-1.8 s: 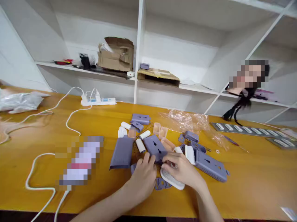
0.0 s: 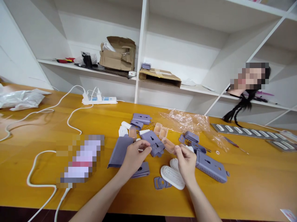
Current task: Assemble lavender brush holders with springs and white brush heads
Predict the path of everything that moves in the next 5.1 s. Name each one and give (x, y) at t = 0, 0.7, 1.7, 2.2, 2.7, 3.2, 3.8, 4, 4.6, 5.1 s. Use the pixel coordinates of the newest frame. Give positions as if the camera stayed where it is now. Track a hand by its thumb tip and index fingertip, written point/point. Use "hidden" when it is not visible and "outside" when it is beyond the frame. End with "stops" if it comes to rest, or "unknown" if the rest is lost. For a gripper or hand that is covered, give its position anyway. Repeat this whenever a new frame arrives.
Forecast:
long metal coil spring: (164, 150) (170, 146) (173, 150) (170, 166) (167, 165) (160, 171) (163, 174) (162, 174) (162, 180) (164, 176)
flat lavender oval spring plate: (162, 183) (166, 183) (152, 151) (151, 153) (151, 152) (152, 153) (152, 152) (152, 153) (150, 152) (151, 150)
left hand: (151, 148)/(151, 147) (165, 190)/(161, 182) (152, 153)/(153, 149) (151, 157)/(156, 149) (150, 155)/(155, 150) (149, 156)/(155, 150) (150, 155)/(156, 150) stops
right hand: (174, 145)/(173, 155) (174, 143)/(173, 148) (169, 148)/(169, 148) (156, 158)/(154, 150) (156, 158)/(153, 151) (157, 159)/(153, 151) (156, 159)/(153, 149) (156, 159)/(152, 150) (154, 160)/(151, 150) (154, 157)/(153, 145)

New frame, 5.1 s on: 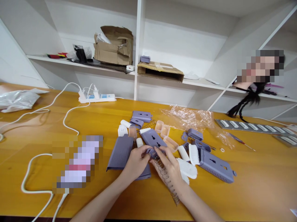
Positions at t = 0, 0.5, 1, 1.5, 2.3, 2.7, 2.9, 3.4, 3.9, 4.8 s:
long metal coil spring: (167, 181) (162, 171) (155, 144) (155, 150) (170, 131) (172, 131) (175, 129) (172, 128) (167, 130) (167, 131)
flat lavender oval spring plate: (152, 152) (149, 150) (155, 153) (155, 152) (166, 148) (170, 146) (175, 146) (176, 146) (172, 147) (171, 146)
left hand: (150, 155)/(157, 153) (153, 150)/(154, 150) (152, 147)/(153, 145) (153, 148)/(153, 146) (138, 145)/(137, 135) (141, 147)/(137, 131) (154, 159)/(160, 138) (157, 165)/(162, 138) (139, 126)/(141, 118) (145, 123)/(144, 115)
right hand: (156, 159)/(155, 147) (152, 161)/(155, 139) (155, 158)/(154, 146) (156, 157)/(154, 147) (165, 150)/(165, 145) (170, 147)/(169, 142) (176, 146)/(174, 142) (175, 146)/(175, 142) (173, 147)/(171, 143) (171, 147)/(171, 142)

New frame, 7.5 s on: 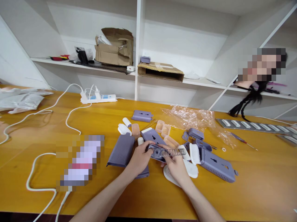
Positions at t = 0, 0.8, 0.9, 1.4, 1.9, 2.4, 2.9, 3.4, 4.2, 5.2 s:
long metal coil spring: (173, 152) (161, 165) (158, 160) (155, 148) (159, 129) (164, 127) (167, 126) (164, 128) (160, 135) hidden
flat lavender oval spring plate: (157, 152) (157, 153) (156, 153) (155, 149) (162, 145) (168, 143) (171, 141) (173, 143) (167, 147) hidden
lavender oval end cap: (157, 154) (156, 153) (156, 153) (155, 151) (162, 147) (168, 146) (171, 145) (174, 146) (169, 150) (164, 151)
lavender holder body with keyhole slots: (152, 137) (152, 137) (152, 137) (152, 137) (152, 137) (152, 137) (152, 143) (130, 123) (138, 126) (148, 131)
left hand: (153, 149)/(157, 145) (152, 148)/(157, 144) (152, 148)/(157, 145) (151, 144)/(154, 143) (152, 137)/(156, 138) (163, 159)/(158, 139) (161, 154)/(153, 136) (137, 125)/(124, 119) (151, 137)/(137, 123) unknown
right hand: (163, 151)/(157, 144) (163, 157)/(153, 145) (162, 158)/(153, 146) (161, 153)/(157, 141) (161, 152)/(162, 141) (169, 150)/(170, 142) (172, 148)/(173, 142) (175, 150)/(177, 146) (171, 153)/(171, 150) (164, 151)/(163, 139)

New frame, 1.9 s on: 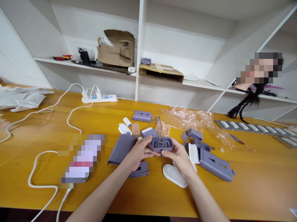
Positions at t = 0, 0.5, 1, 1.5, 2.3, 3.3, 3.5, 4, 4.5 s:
long metal coil spring: (159, 129) (164, 127) (166, 126) (164, 128) (160, 134) hidden hidden hidden hidden
flat lavender oval spring plate: (161, 144) (168, 142) (170, 141) (173, 142) (167, 146) hidden hidden hidden hidden
lavender oval end cap: (161, 146) (168, 145) (171, 144) (173, 145) (169, 149) (164, 150) (164, 150) stops
lavender holder body with keyhole slots: (150, 134) (150, 134) (152, 141) (131, 122) (140, 124) (149, 129) (151, 130) (149, 129) (147, 128)
left hand: (152, 136)/(156, 138) (162, 158)/(157, 139) (161, 153)/(153, 135) (137, 124)/(125, 119) (151, 136)/(138, 123) unknown
right hand: (161, 151)/(162, 140) (169, 149)/(170, 141) (172, 147)/(173, 141) (175, 149)/(176, 145) (171, 152)/(170, 149) (164, 150)/(163, 138) (163, 150)/(163, 139) stops

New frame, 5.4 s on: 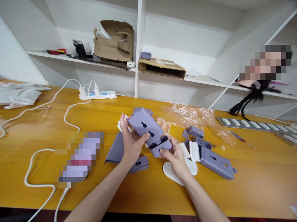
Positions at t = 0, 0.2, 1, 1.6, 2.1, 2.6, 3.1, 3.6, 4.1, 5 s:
left hand: (150, 133)/(124, 114) (153, 135)/(126, 114) (144, 130)/(129, 115) (141, 129)/(128, 114) (142, 129)/(128, 114) (143, 131)/(131, 117) (143, 132)/(129, 119) (142, 130)/(130, 116) (143, 131)/(131, 117) (156, 142)/(150, 133)

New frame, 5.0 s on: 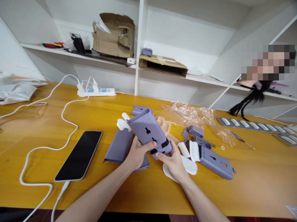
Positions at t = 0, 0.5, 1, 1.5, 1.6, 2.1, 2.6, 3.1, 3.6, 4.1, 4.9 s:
left hand: (156, 142)/(150, 132) (155, 140)/(151, 132) (154, 139)/(151, 132) (154, 138)/(151, 132) (154, 137)/(151, 131) (157, 142)/(154, 135) (156, 138)/(155, 132) (151, 134)/(148, 128) stops
right hand: (157, 151)/(162, 139) (157, 148)/(160, 138) (150, 153)/(162, 135) (149, 154)/(161, 135) (149, 154)/(161, 136) (151, 155)/(164, 135) (151, 152)/(164, 130) (151, 154)/(164, 133) (151, 154)/(165, 133) (150, 154)/(165, 135) (149, 154)/(164, 138)

